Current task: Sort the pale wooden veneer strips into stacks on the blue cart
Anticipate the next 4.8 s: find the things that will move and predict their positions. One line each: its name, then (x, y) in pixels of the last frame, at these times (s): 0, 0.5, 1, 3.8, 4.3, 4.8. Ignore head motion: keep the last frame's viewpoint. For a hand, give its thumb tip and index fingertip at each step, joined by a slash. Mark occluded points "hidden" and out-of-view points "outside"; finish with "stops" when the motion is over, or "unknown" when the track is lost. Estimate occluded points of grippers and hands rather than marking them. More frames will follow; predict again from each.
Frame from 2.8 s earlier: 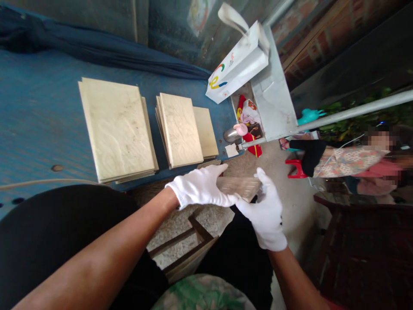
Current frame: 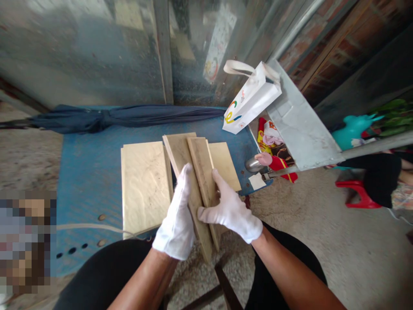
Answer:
wide pale veneer panel: (188, 191) (195, 193) (192, 195) (200, 172) stops
narrow pale veneer strip: (205, 188) (230, 177) (233, 164) (225, 157) (225, 163) (225, 163)
left hand: (186, 178)/(190, 162) (183, 165)/(202, 164) (170, 164)/(199, 169) unknown
right hand: (196, 213)/(211, 170) (219, 177)/(219, 169) (221, 169)/(240, 160) (222, 173)/(234, 163) unknown

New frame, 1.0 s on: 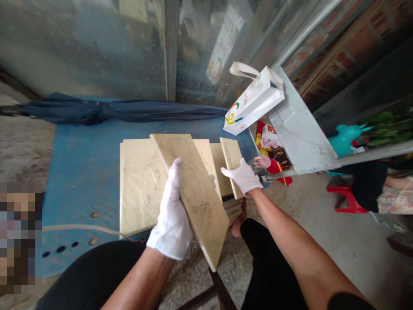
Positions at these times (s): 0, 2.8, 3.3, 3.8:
wide pale veneer panel: (192, 195) (201, 172) stops
narrow pale veneer strip: (233, 165) (225, 158) (224, 164) (224, 164)

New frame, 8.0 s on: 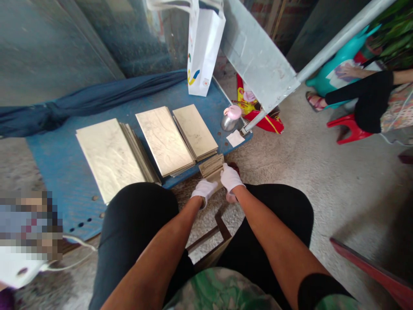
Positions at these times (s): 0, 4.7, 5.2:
right hand: (223, 173)/(222, 168) (241, 106)/(239, 114) (238, 107)/(238, 117)

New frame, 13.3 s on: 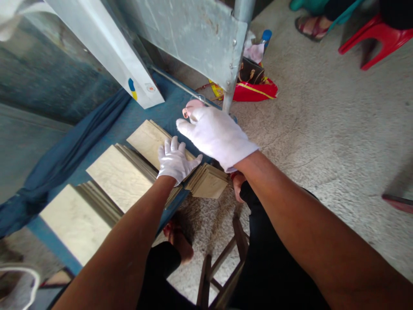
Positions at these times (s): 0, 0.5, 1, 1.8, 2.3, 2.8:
right hand: (180, 119)/(187, 124) (181, 112)/(191, 126) (187, 111)/(195, 124) (187, 113)/(193, 125) (188, 114)/(194, 125) (188, 124)/(196, 126)

